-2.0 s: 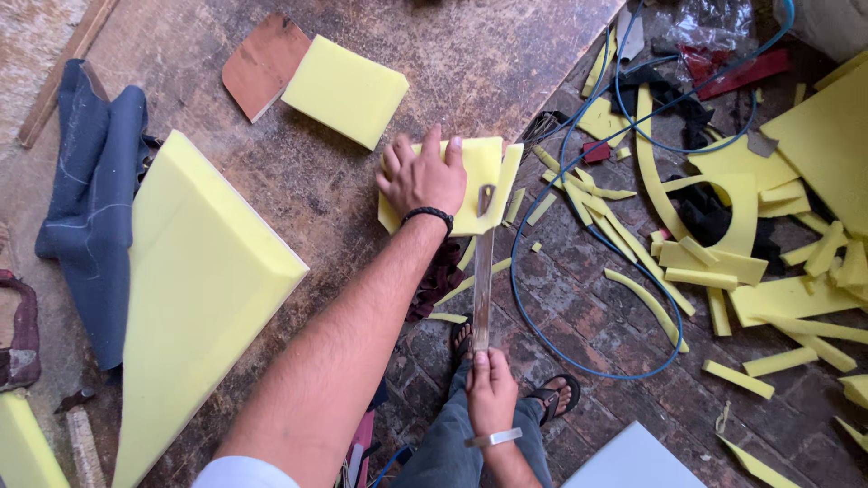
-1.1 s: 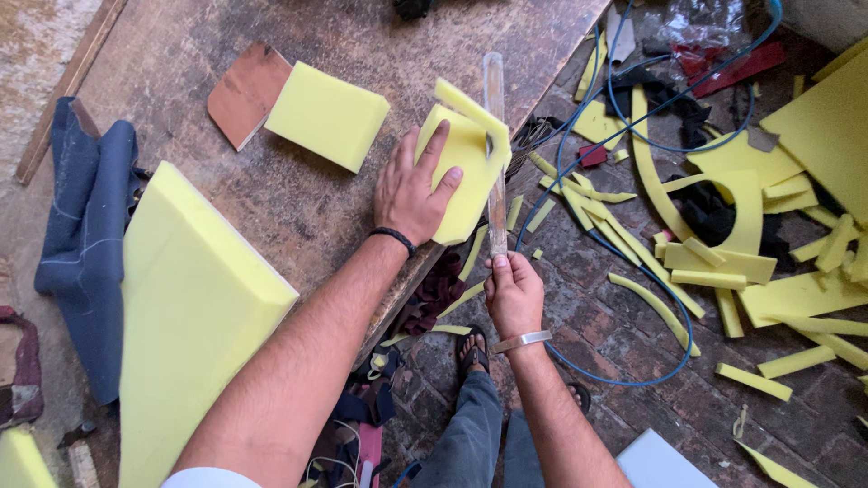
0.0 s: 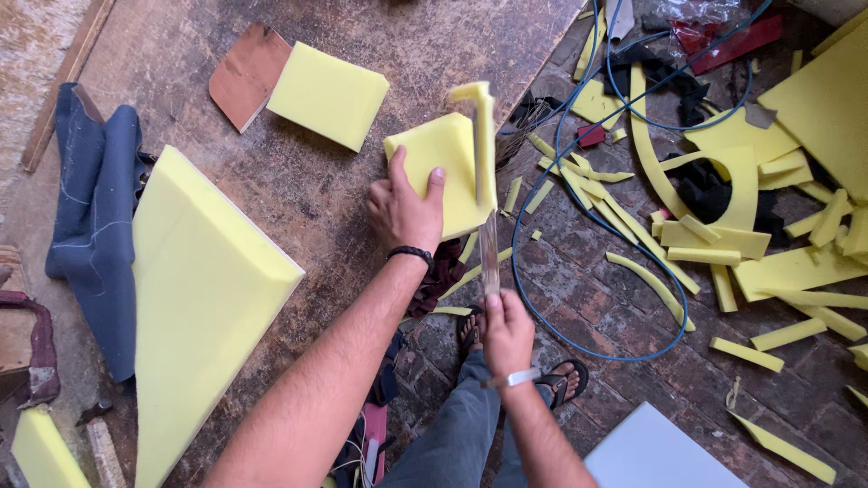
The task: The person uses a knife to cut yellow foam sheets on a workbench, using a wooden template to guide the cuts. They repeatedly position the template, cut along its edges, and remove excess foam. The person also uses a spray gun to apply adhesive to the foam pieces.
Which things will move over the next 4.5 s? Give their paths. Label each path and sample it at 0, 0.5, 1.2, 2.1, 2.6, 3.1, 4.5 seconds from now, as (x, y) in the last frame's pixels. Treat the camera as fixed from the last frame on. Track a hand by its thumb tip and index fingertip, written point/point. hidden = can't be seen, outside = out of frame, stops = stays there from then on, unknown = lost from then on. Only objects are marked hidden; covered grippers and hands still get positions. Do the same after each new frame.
long steel knife blade: (487, 210) (504, 152) (488, 158) (494, 254) (510, 255) (524, 218) (513, 48)
wooden template padded with yellow foam: (437, 176) (451, 176) (444, 171) (465, 171) (455, 169) (446, 179) (399, 145)
thin bent foam trimming: (481, 119) (481, 119) (481, 119) (481, 119) (460, 136) (461, 130) hidden
left hand: (437, 178)/(400, 155) (452, 148)/(441, 113) (452, 147)/(446, 114) (444, 137)/(459, 122) (482, 245)/(470, 230) (466, 209)/(461, 206) (416, 195)/(381, 152)
right hand: (491, 299)/(481, 305) (491, 252)/(480, 261) (459, 262)/(446, 270) (511, 338)/(502, 348) (533, 339)/(532, 351) (570, 298)/(561, 312) (587, 108)/(583, 129)

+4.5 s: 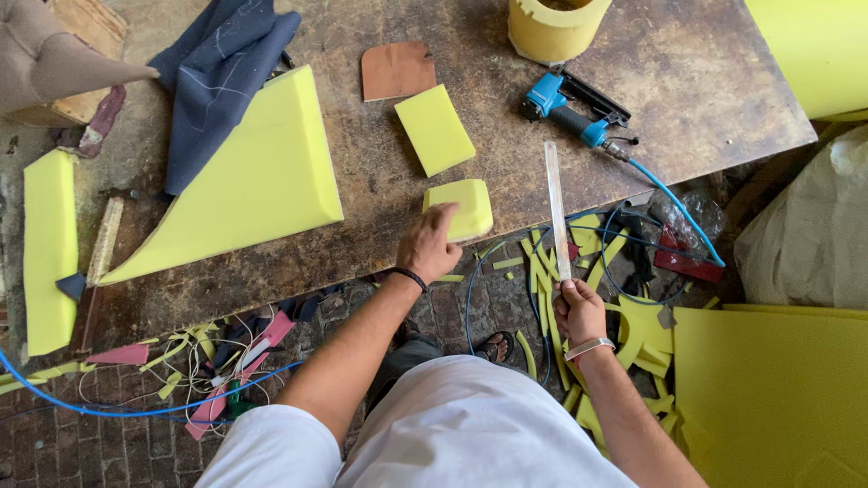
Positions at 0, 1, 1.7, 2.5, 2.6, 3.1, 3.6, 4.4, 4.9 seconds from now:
long steel knife blade: (557, 217) (425, 212) (485, 122) hidden hidden hidden (473, 72) stops
wooden template padded with yellow foam: (458, 209) (387, 211) (348, 168) (328, 149) (329, 148) (321, 154) (335, 153) (374, 137) (378, 101)
rectangular yellow foam block: (434, 130) (434, 130) (434, 130) (378, 89) (354, 60) (340, 57) (418, 166) (478, 169) (485, 169)
bare wooden template: (397, 70) (397, 70) (397, 70) (397, 70) (397, 70) (339, 91) (366, 121) (420, 182) (420, 182)
left hand: (445, 244)/(445, 204) (376, 222)/(373, 212) (331, 183)/(336, 184) (318, 172)/(314, 183) (319, 169)/(314, 180) (311, 178)/(306, 191) (317, 174)/(315, 180) (355, 155)/(363, 160) (359, 117)/(366, 123)
right hand: (567, 280)/(557, 288) (483, 275)/(475, 284) (510, 199)/(514, 197) (401, 119)/(375, 72) (370, 102)/(355, 47) (346, 102)/(334, 44) (424, 200)/(411, 151) (463, 169)/(496, 154) (469, 162)/(509, 160)

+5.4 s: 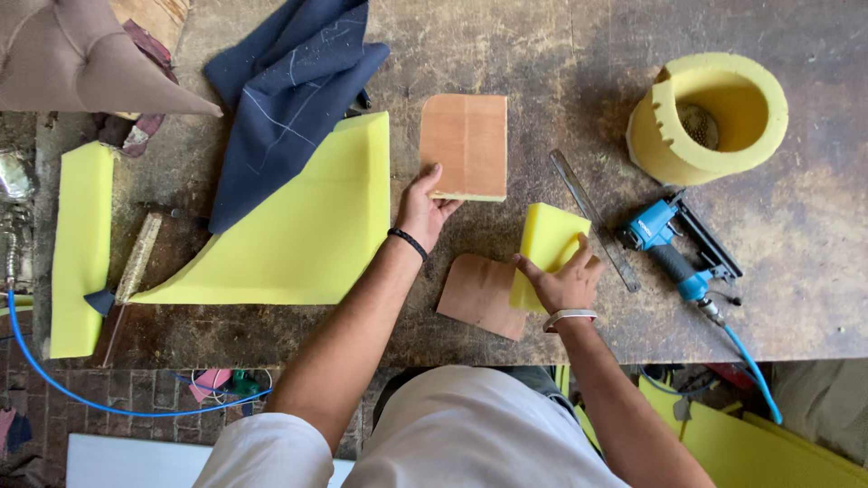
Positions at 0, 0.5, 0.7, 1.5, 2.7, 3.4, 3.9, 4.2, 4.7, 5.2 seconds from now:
wooden template padded with yellow foam: (464, 148) (488, 118) stops
rectangular yellow foam block: (549, 255) (555, 200) (562, 210) stops
bare wooden template: (481, 294) (495, 293) (470, 301) (471, 313) stops
metal spray gun: (14, 201) (14, 201) (14, 201) (14, 201) (65, 169) (27, 197) (118, 225) (464, 293) (565, 335) (522, 338)
blue air hose: (95, 404) (95, 404) (95, 404) (95, 404) (95, 404) (79, 403) (211, 428) (296, 444) (450, 474) (448, 487)
left hand: (436, 164)/(444, 164) (477, 316)/(487, 263) (453, 301)/(461, 265) (193, 327)/(232, 335) (89, 224)/(92, 231) (83, 252)/(85, 270) (162, 327)/(168, 320) (355, 388)/(359, 350) (377, 438)/(373, 423) (383, 471)/(375, 453)
right hand: (518, 260)/(588, 233) (520, 221)/(580, 177) (506, 211)/(563, 169) (193, 330)/(170, 302) (37, 218)/(31, 221) (111, 269)/(119, 267) (96, 329)/(131, 272) (364, 331)/(391, 307) (511, 385)/(523, 372) (487, 395)/(497, 376)

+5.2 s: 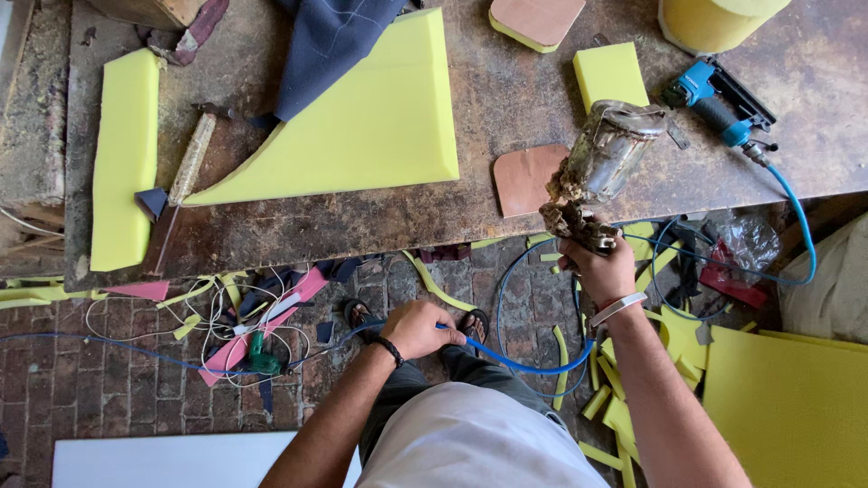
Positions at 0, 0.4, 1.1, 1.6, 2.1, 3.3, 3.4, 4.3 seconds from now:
metal spray gun: (599, 174) (628, 148) (661, 188) (688, 192) (655, 178) outside outside (24, 102)
blue air hose: (522, 367) (529, 349) (537, 381) (541, 373) (539, 375) (207, 335) (212, 339) (224, 333)
left hand: (465, 342)/(451, 333) (465, 330)/(454, 323) (485, 351)/(480, 340) (491, 348)/(483, 338) (482, 348)/(476, 337) (35, 235)/(30, 229) (32, 232)/(32, 228) (86, 150)/(99, 170)
right hand: (566, 243)/(572, 227) (581, 221)/(585, 215) (606, 258)/(616, 235) (627, 257)/(645, 227) (606, 251)/(619, 223) (149, 258)/(148, 241) (121, 277)/(111, 261) (112, 290)/(114, 277)

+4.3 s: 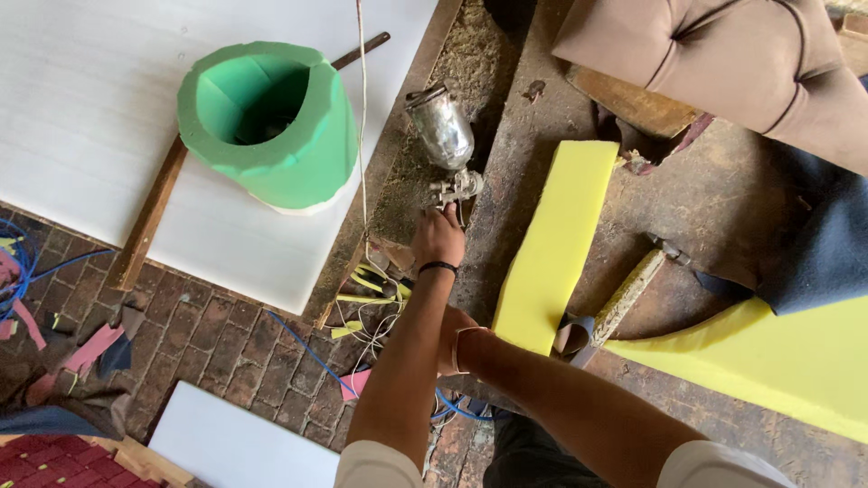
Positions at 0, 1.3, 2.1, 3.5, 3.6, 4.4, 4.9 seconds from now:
metal spray gun: (445, 146) (454, 145) (687, 322) stops
left hand: (452, 202)/(438, 217) (450, 208)/(431, 216) (567, 248)/(558, 248) outside outside outside outside
right hand: (426, 371)/(420, 348) (427, 361)/(425, 354) (676, 321)/(675, 313) outside outside outside outside

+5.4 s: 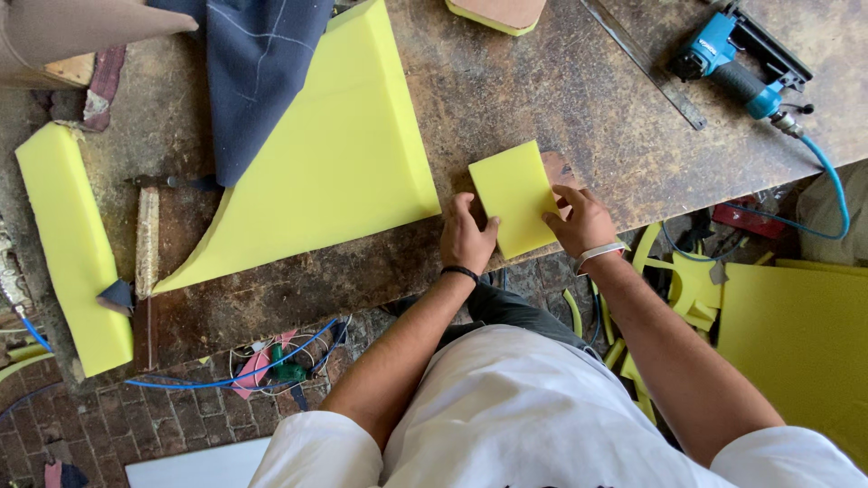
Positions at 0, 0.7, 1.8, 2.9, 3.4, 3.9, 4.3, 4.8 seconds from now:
long steel knife blade: (643, 60) (619, 52) (120, 247) (83, 219) (146, 231) (173, 235) (29, 115) (36, 130)
rectangular yellow foam block: (515, 198) (486, 205) (466, 186) stops
long yellow foam strip: (73, 248) (73, 248) (42, 222) (53, 280) (59, 305) (52, 315) stops
short yellow foam piece: hidden hidden hidden hidden hidden (91, 187) (91, 187) (74, 177)
left hand: (496, 218)/(470, 196) (490, 245)/(501, 201) (142, 308)/(70, 307) (132, 249)/(68, 226) (134, 242)/(74, 225) (138, 245)/(73, 226) (144, 246)/(78, 225) (143, 251)/(76, 229)
right hand: (546, 218)/(556, 188) (648, 114)/(663, 90) (203, 271)/(200, 259) (153, 227)/(145, 213) (212, 244)/(213, 232) (234, 251)/(230, 238) (93, 142)/(85, 118) (104, 183)/(91, 140)

